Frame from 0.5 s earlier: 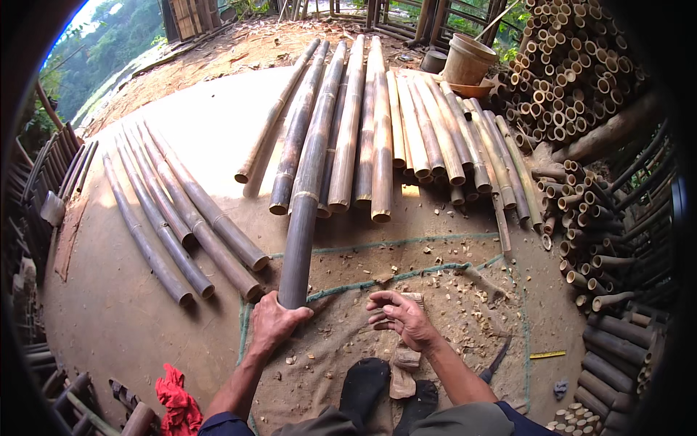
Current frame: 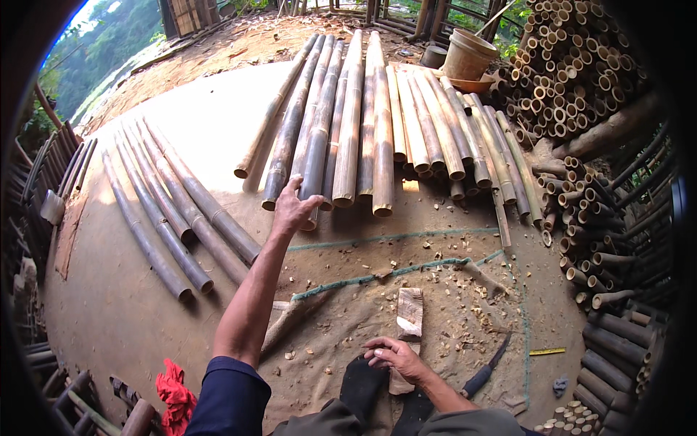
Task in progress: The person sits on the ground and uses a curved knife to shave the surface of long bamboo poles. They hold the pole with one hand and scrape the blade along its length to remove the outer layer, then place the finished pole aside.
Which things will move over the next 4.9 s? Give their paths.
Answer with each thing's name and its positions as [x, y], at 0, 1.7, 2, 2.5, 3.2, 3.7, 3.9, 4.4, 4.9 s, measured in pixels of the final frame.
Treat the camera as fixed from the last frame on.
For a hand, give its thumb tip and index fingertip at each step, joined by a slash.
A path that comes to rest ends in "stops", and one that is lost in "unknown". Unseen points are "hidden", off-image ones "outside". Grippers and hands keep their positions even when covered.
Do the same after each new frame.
notched wooden block: [407, 336] [407, 336] [398, 329] [436, 322] stops
curved knife with dark handle: [487, 370] [487, 370] [487, 370] [490, 371] [508, 382] [510, 383] [506, 378] [511, 379] [517, 382]
burlap mat with green edge: [387, 338] [387, 338] [393, 337] [389, 342] [376, 348] stops
left hand: [318, 201]/[298, 181] [321, 322]/[315, 313] [259, 314]/[230, 301] [216, 301]/[208, 302] [409, 416]/[401, 408] [318, 391]/[308, 389] [231, 361]/[224, 364] [188, 280]/[177, 294] [189, 282]/[162, 289]
right hand: [376, 350]/[367, 346] [441, 350]/[443, 338] [388, 365]/[420, 335] [479, 348]/[496, 336] [475, 393]/[487, 394] [482, 400]/[500, 395] [483, 401]/[501, 393] [498, 397]/[517, 388] [501, 401]/[517, 392]

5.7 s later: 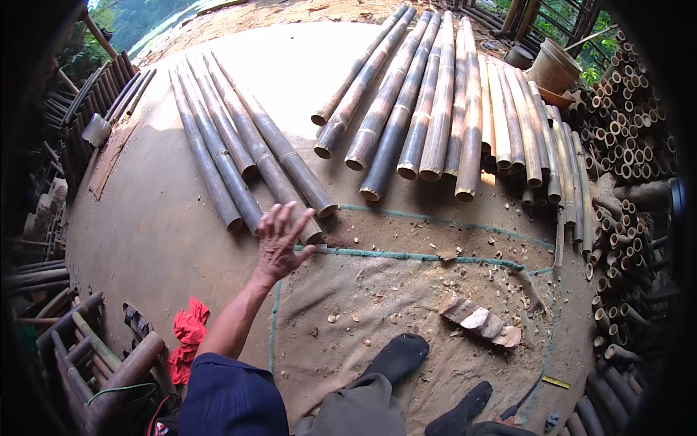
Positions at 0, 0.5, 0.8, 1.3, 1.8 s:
slim gray bamboo pole: [200, 153] [200, 153] [194, 145] [198, 152] [203, 137]
long brown bamboo pole: [258, 150] [234, 125] [253, 119] stops
gray-brown bamboo pole: [273, 137] [252, 118] [269, 108] stops
left hand: [306, 246]/[303, 213] [281, 191]/[288, 179] [252, 207]/[228, 202] [232, 211]/[218, 228] [242, 196]/[229, 205]

